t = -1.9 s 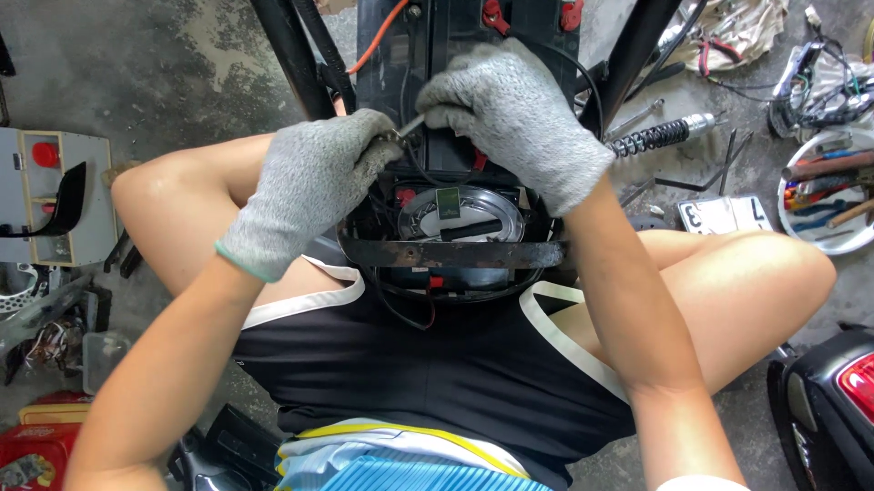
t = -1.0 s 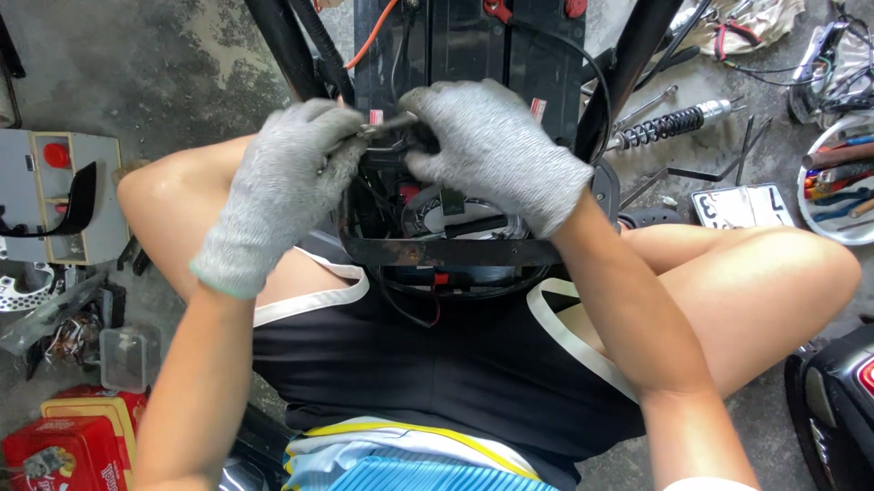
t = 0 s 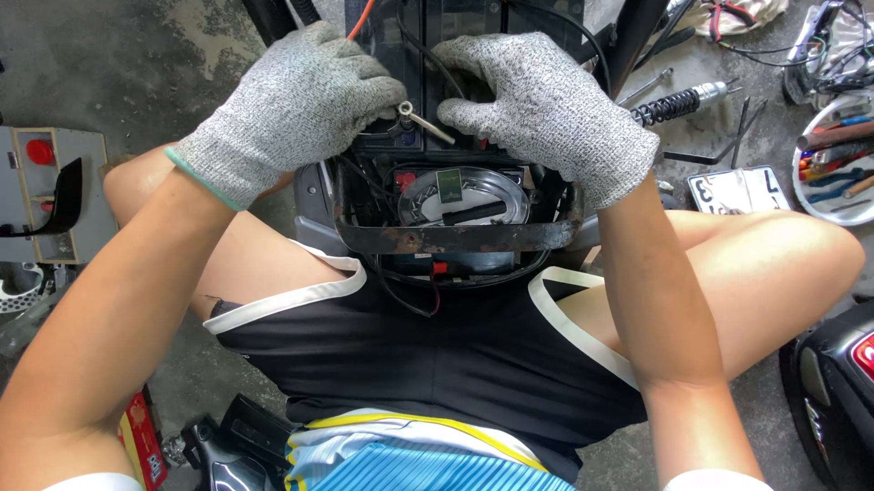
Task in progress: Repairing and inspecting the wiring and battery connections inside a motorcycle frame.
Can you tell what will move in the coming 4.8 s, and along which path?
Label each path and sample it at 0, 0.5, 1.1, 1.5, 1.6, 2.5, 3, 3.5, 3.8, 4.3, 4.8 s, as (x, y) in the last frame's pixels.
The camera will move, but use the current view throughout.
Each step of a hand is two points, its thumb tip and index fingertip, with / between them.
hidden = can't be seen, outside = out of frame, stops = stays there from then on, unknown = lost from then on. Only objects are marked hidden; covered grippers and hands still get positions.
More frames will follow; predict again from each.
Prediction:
silver T-handle socket wrench: (406, 109) (399, 122) (403, 122) (380, 108) (389, 124) (412, 119) (484, 136) (474, 135) (485, 133) (483, 120) (482, 115)
left hand: (365, 108)/(392, 95) (361, 137)/(380, 110) (420, 135)/(386, 149) (388, 122)/(372, 112) (386, 129)/(377, 104) (404, 140)/(375, 126) (462, 133)/(458, 110) (456, 113)/(464, 102) (463, 102)/(462, 97) (469, 118)/(453, 103) (497, 123)/(472, 149)
right hand: (442, 112)/(438, 48) (446, 111)/(443, 47) (442, 109)/(445, 56) (434, 115)/(442, 63) (435, 115)/(441, 64) (443, 119)/(450, 59) (536, 39)/(541, 6) (496, 188)/(512, 153) (492, 165)/(499, 143) (508, 157)/(522, 138) (574, 83)/(583, 48)

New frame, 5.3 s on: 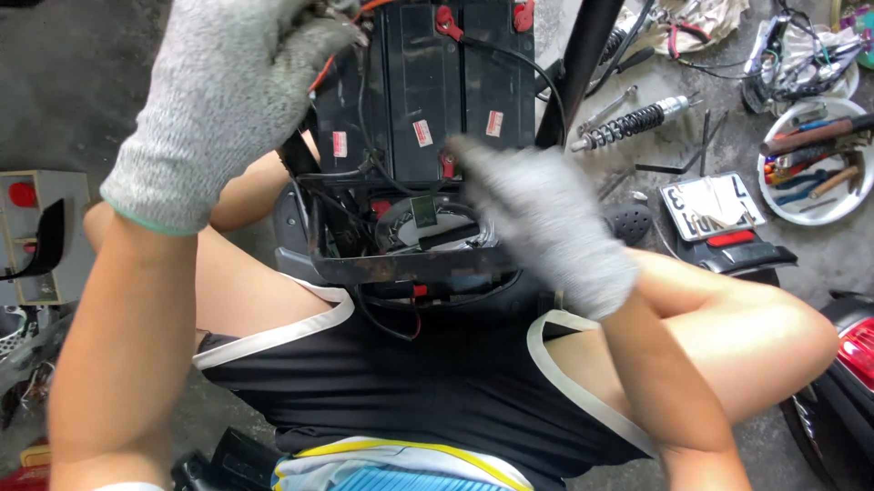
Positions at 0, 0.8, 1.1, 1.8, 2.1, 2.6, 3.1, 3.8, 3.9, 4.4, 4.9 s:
silver T-handle socket wrench: (348, 14) (375, 7) outside (438, 0) outside (444, 12) (495, 8) (498, 13) outside (527, 36) (528, 46)
left hand: (335, 30)/(328, 30) (365, 27)/(364, 3) (408, 9)/outside (427, 2)/outside outside outside (500, 11)/outside (491, 14)/(503, 4) (498, 5)/outside (510, 18)/(530, 12) (505, 30)/(527, 7)
right hand: (473, 181)/(460, 140) (394, 257)/(405, 190) (401, 323)/(411, 236) (407, 425)/(416, 409) (415, 437)/(421, 423) (423, 432)/(426, 422) (425, 425)/(426, 414) (407, 378)/(426, 337) (406, 378)/(426, 338) (409, 372)/(429, 331) (417, 347)/(424, 305)

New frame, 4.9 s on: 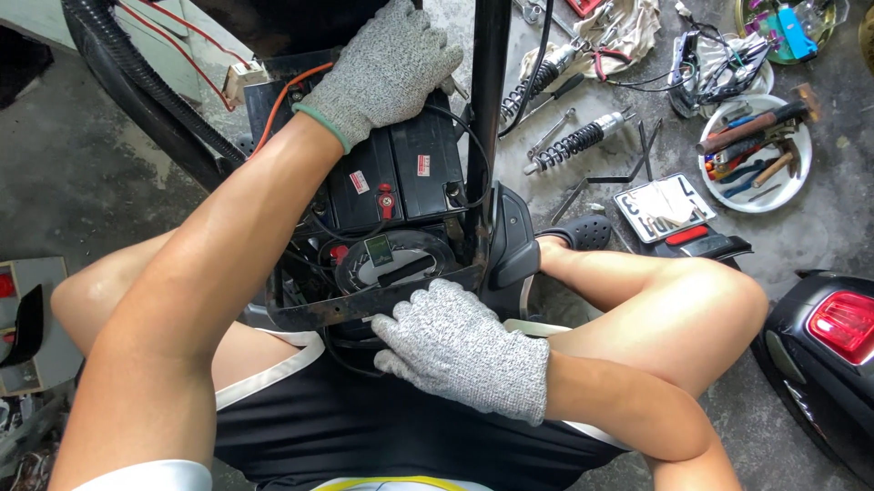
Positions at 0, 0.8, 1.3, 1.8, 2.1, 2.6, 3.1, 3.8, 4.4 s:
silver T-handle socket wrench: (455, 85) (427, 42) (440, 86) (446, 92) (442, 72) (434, 36) (449, 160) (482, 171) (477, 208)
left hand: (432, 74)/(448, 53) (432, 50)/(433, 39) (411, 64)/(438, 65) (431, 62)/(449, 60) (429, 57)/(448, 54) (442, 47)/(424, 54) (446, 174)/(447, 155) (472, 182)/(481, 164) (464, 190)/(478, 185)
right hand: (380, 367)/(386, 327) (393, 325)/(409, 288) (389, 327)/(401, 283) (387, 325)/(405, 288) (388, 325)/(404, 285) (389, 326)/(405, 287) (477, 264)/(492, 255) (490, 209)/(496, 172) (493, 222)/(495, 193)

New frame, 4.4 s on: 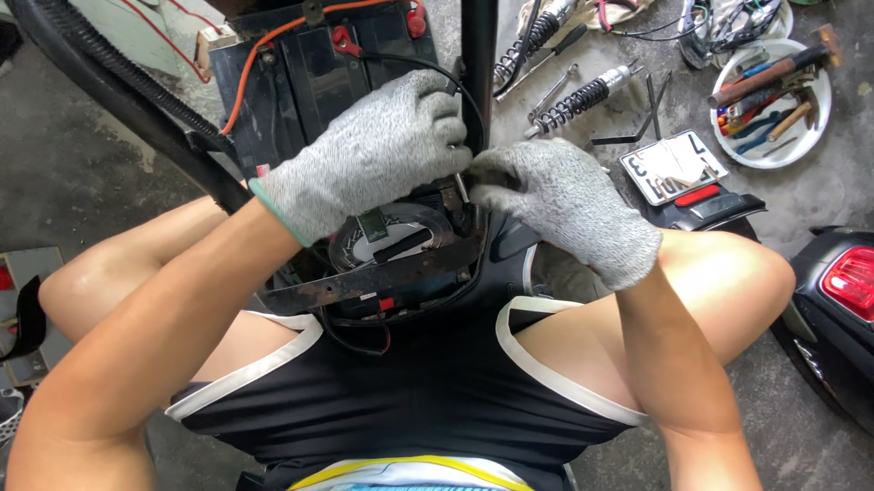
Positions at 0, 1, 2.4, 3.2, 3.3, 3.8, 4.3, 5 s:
silver T-handle socket wrench: (459, 181) (399, 116) hidden (356, 250) stops
left hand: (444, 163)/(459, 156) (387, 69)/(417, 84) (377, 269)/(370, 230) (334, 388)/(341, 363) (316, 391)/(325, 373) (172, 257)/(153, 236) (244, 196)/(240, 181) (260, 198)/(262, 190)
right hand: (477, 197)/(478, 164) (454, 183)/(461, 140) (409, 285)/(415, 271) (344, 387)/(347, 373) (341, 387)/(343, 365) (384, 361)/(388, 356) (411, 361)/(412, 355) (403, 361)/(396, 356)

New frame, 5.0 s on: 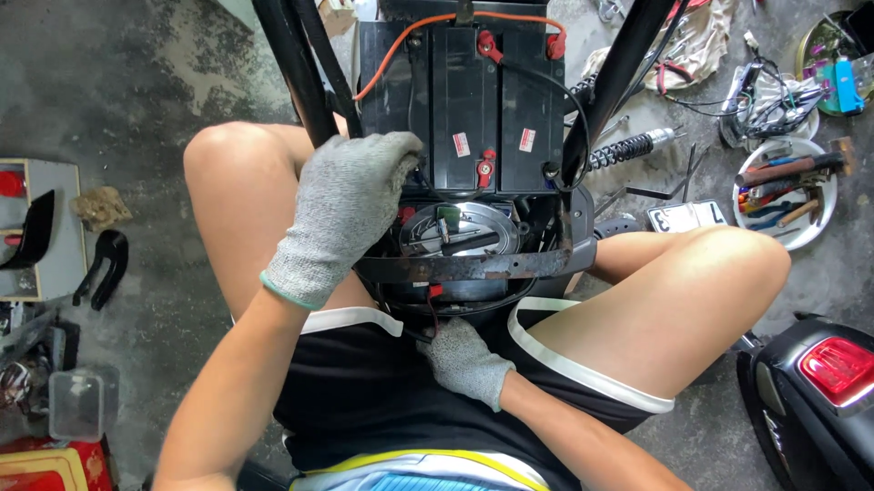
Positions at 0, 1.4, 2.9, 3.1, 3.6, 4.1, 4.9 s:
slim metal socket driver: hidden (391, 144) (479, 170) (485, 163) (479, 165) (472, 167) hidden
left hand: (412, 159)/(414, 152) (402, 130)/(359, 169) (460, 168)/(445, 169) (460, 174)/(456, 165) (471, 175)/(461, 170) (455, 162)/(449, 164) (466, 164)/(445, 159)
right hand: (434, 355)/(426, 349) (427, 177)/(425, 152) (502, 194)/(497, 135) (501, 191)/(497, 133) (493, 191)/(496, 134) (501, 171)/(498, 140) (493, 186)/(498, 140)

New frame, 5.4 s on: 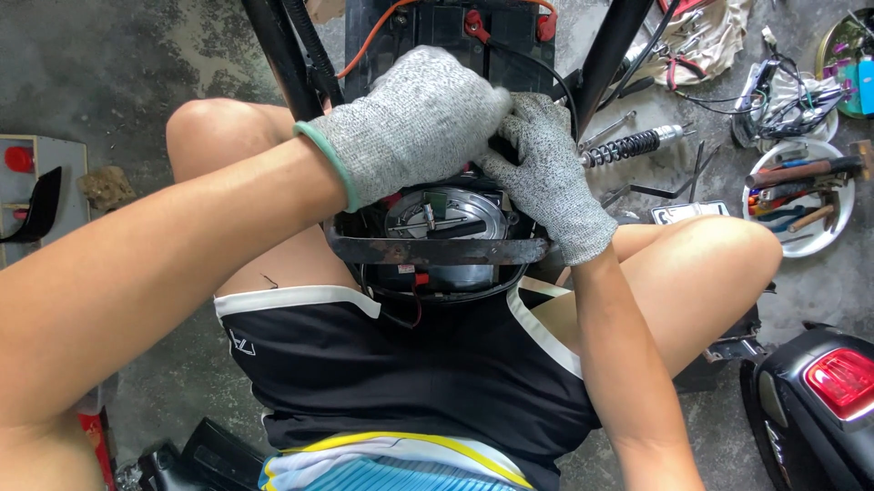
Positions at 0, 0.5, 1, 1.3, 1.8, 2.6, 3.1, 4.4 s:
black jumper cable with red terminal cap: (470, 161) (470, 161) (470, 161) (470, 161) (470, 161) (470, 161) (442, 207) (397, 194)
left hand: (472, 145)/(465, 120) (488, 151)/(467, 129) (494, 134)/(454, 138) (475, 103)/(426, 120) (325, 147)/(331, 133) (396, 195)/(386, 203) (408, 189)/(393, 198) (342, 137)/(362, 170)
right hand: (473, 156)/(488, 115) (482, 161)/(485, 117) (493, 148)/(482, 111) (485, 145)/(478, 123) (535, 159)/(537, 144) (442, 245)/(463, 235) (440, 238)/(450, 228) (433, 311)/(451, 284)

